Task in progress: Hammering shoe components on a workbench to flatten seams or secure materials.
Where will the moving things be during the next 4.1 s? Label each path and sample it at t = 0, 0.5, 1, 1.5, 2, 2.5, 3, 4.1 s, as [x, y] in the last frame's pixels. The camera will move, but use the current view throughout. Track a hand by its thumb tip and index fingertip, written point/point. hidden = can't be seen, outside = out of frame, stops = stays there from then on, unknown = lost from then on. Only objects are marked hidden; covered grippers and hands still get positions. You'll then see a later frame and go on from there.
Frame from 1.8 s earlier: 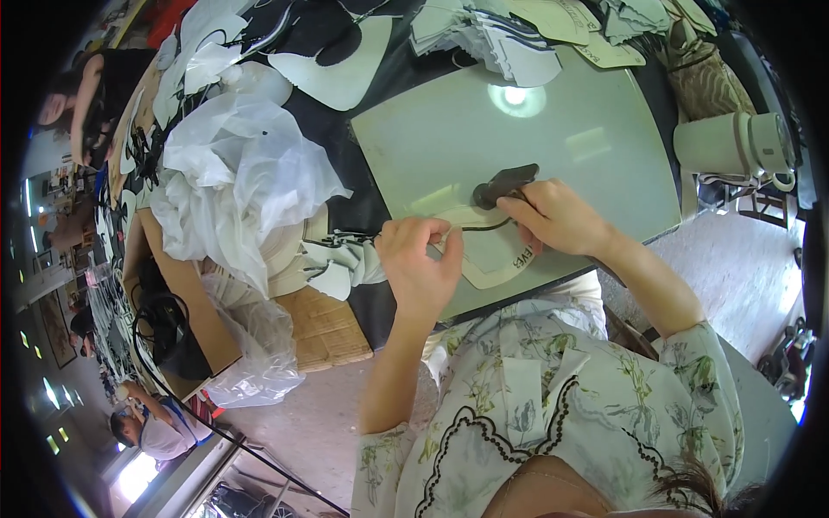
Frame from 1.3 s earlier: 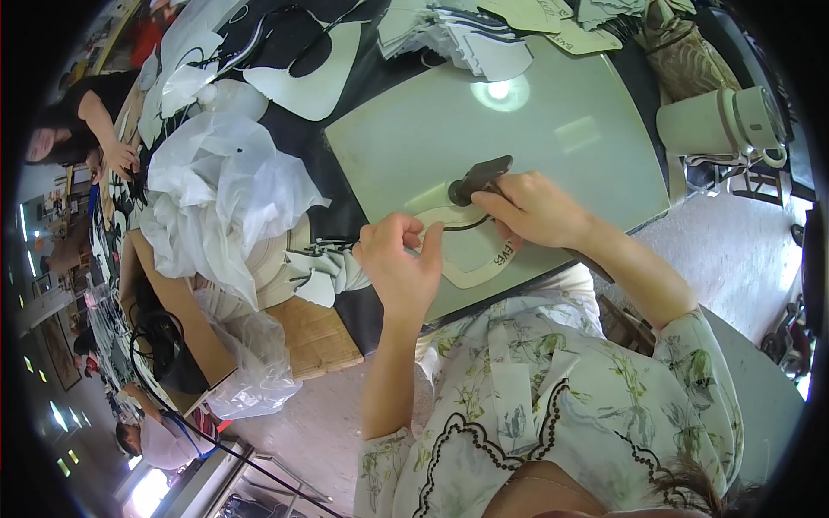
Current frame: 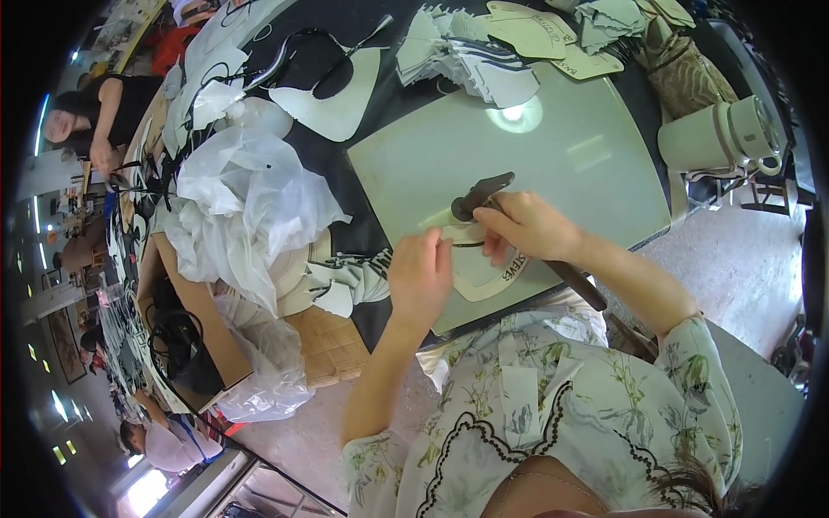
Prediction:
wooden-handled hammer: [508, 223] [494, 219] [520, 241] [511, 240] [492, 240] [486, 220] [490, 227] hidden
cream template with lettering: [477, 262] [476, 264] [466, 260] [457, 261] [471, 280] [463, 271] [473, 274] [473, 214]
left hand: [448, 245]/[437, 232] [457, 273]/[445, 250] [461, 275]/[448, 251] [454, 273]/[441, 250] [448, 266]/[442, 248] [429, 263]/[430, 254] [438, 268]/[438, 255] [497, 240]/[461, 209]
right hand: [478, 214]/[486, 231] [469, 228]/[483, 224] [471, 256]/[501, 240] [470, 253]/[494, 234] [442, 247]/[446, 238] [421, 239]/[435, 228] [425, 253]/[441, 234] [495, 174]/[505, 157]

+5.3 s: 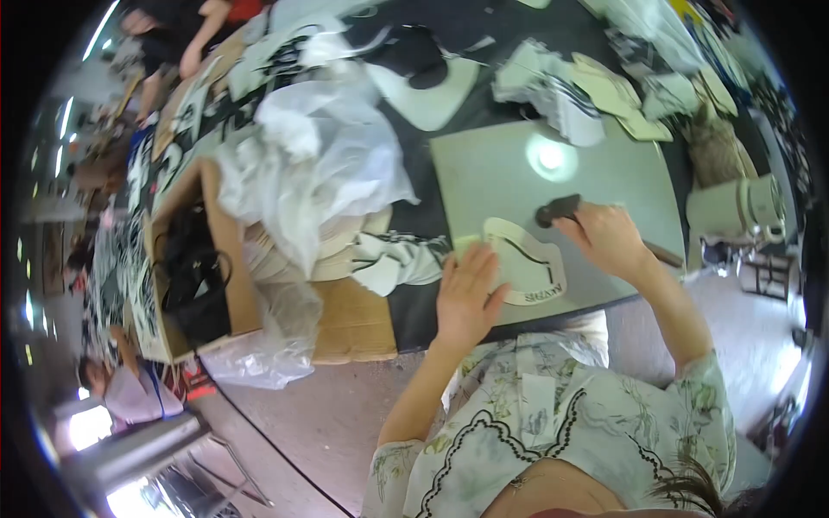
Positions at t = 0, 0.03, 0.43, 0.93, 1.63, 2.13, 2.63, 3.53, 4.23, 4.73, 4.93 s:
wooden-handled hammer: [589, 225] [592, 223] [559, 234] [572, 239] [597, 274] [571, 271] [570, 265] [587, 260] [595, 233] [616, 234] [616, 234]
grey shoe piece with black edge: [521, 265] [522, 262] [521, 272] [522, 270] [516, 271] [517, 272] [528, 272] [381, 278] stops
grey shoe piece with black edge: [580, 126] [580, 126] [580, 126] [580, 126] [580, 126] [580, 126] [580, 126] [580, 126] [553, 200] [554, 285] [559, 290]
left hand: [507, 285]/[498, 255] [506, 285]/[496, 255] [505, 291]/[493, 264] [503, 290]/[495, 262] [496, 285]/[489, 261] [494, 277]/[484, 254] [507, 267]/[506, 266] [533, 172]/[530, 145] [555, 207]/[544, 195] [555, 286]/[541, 281] [542, 266]/[532, 265]
right hand: [558, 224]/[580, 221] [560, 223]/[582, 221] [521, 244]/[536, 230] [529, 242]/[550, 237] [557, 273]/[575, 265] [546, 268]/[545, 254] [546, 259]/[555, 262] [567, 240]/[567, 246] [582, 232]/[596, 227] [552, 277]/[549, 269] [552, 281]/[550, 273]

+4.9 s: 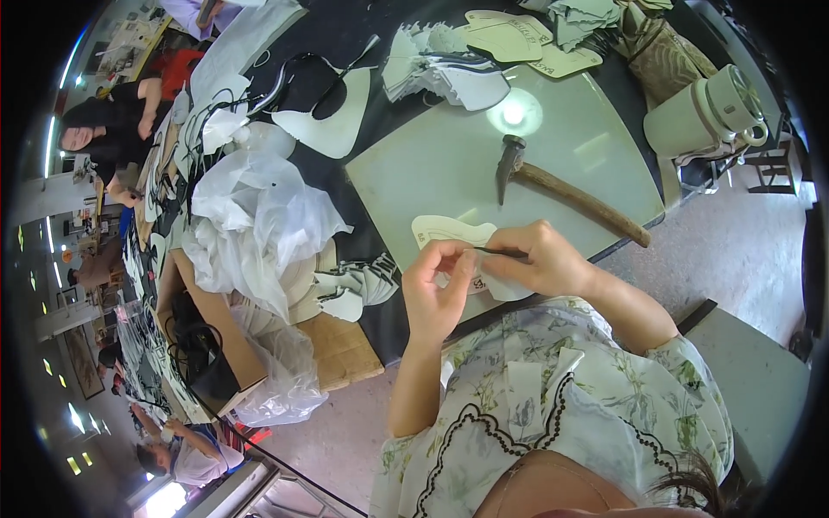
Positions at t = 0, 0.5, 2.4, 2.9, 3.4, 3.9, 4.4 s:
grey shoe piece with black edge: [503, 273] [498, 281] [469, 257] [466, 256] [468, 263] [468, 270] [475, 271]
left hand: [477, 254]/[469, 255] [465, 260]/[459, 260] [449, 249]/[437, 228] [449, 247]/[432, 228] [455, 264]/[439, 244] [458, 272]/[446, 256] [472, 264]/[465, 256]
right hand: [492, 266]/[490, 257] [492, 269]/[492, 267] [527, 280]/[503, 263] [526, 281]/[496, 258] [523, 281]/[491, 269] [525, 281]/[502, 265] [529, 276]/[490, 252]

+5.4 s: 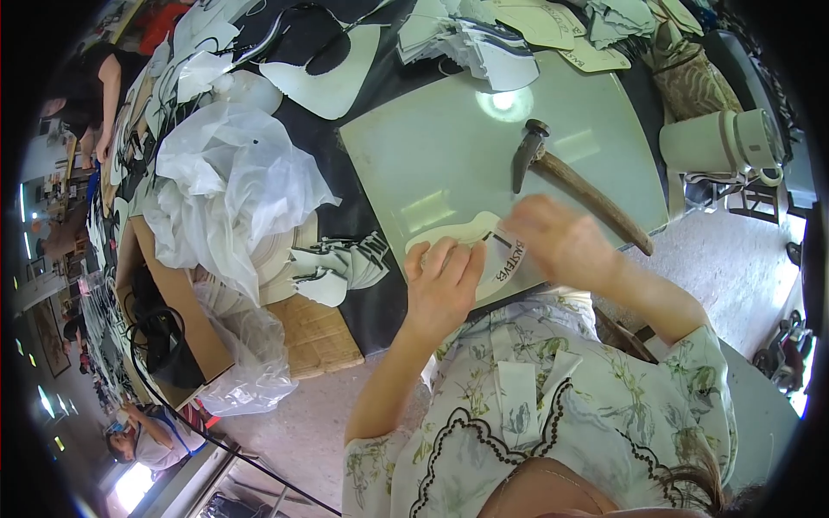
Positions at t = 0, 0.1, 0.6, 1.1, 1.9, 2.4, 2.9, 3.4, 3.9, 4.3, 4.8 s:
wooden-handled hammer: [575, 184] [570, 185] [558, 237] [559, 238] [554, 241] [544, 247] [542, 249] [537, 247] stops
left hand: [466, 266]/[479, 248] [464, 266]/[478, 248] [468, 266]/[477, 244] [459, 267]/[469, 249] [453, 266]/[456, 250] [454, 265]/[456, 249] [457, 270]/[454, 251] [454, 261]/[447, 248] [450, 248]/[443, 243] [452, 255]/[445, 248] [462, 275]/[447, 254]
right hand: [538, 240]/[515, 215] [559, 202]/[539, 169] [527, 244]/[546, 231] [522, 250]/[541, 234] [517, 256]/[539, 240] [504, 259]/[528, 243] [503, 262]/[530, 249] [502, 259]/[529, 248] stops

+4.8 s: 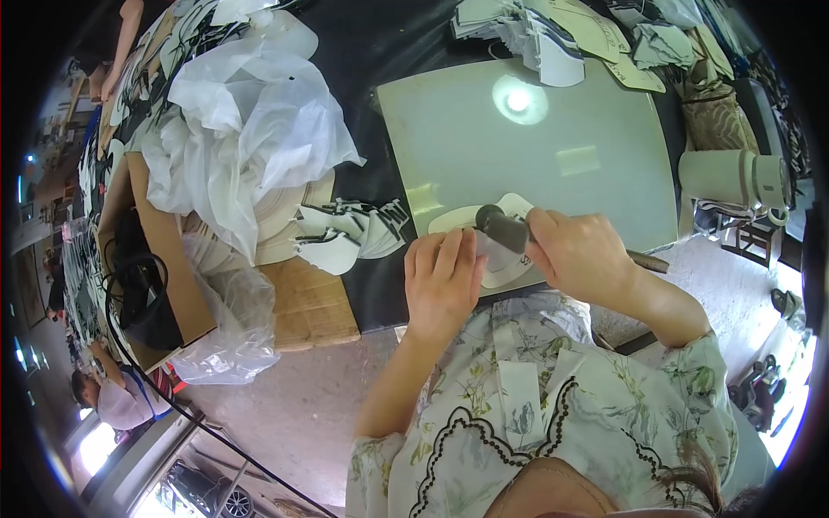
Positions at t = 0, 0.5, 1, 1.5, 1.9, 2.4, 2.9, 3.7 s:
wooden-handled hammer: [553, 241] [544, 235] [532, 213] [554, 248] [554, 249] [551, 246] [549, 242] [552, 231]
left hand: [479, 259]/[469, 234] [486, 266]/[469, 251] [482, 270]/[461, 260] [465, 231]/[468, 226] [471, 253]/[468, 241] [475, 260]/[471, 235] [476, 261]/[466, 249] [431, 293]/[424, 311]
right hand: [519, 249]/[546, 241] [511, 243]/[537, 230] [498, 225]/[526, 208] [522, 251]/[547, 242] [521, 251]/[546, 243] [516, 252]/[543, 242] [511, 250]/[541, 241] [503, 242]/[526, 226]

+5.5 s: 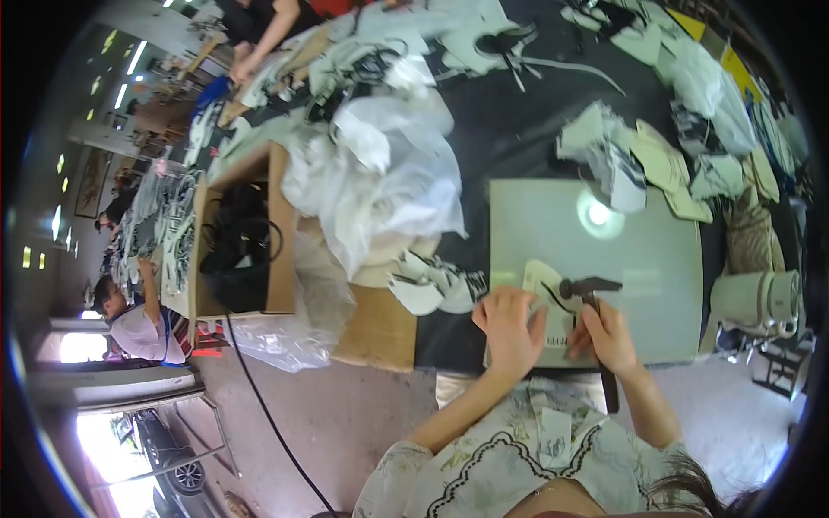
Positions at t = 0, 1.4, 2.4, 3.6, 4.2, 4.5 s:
wooden-handled hammer: [597, 330] [630, 318] [626, 321] [612, 318] stops
grey shoe piece with black edge: [551, 315] [408, 293] stops
grey shoe piece with black edge: [626, 192] [626, 192] [555, 272] [553, 314] stops
left hand: [542, 311]/[536, 300] [527, 235]/[527, 221] [547, 266]/[550, 254] [543, 298]/[543, 289] stops
right hand: [586, 308]/[583, 323] [622, 295]/[616, 312] [615, 296]/[607, 313] [601, 290]/[594, 306] stops

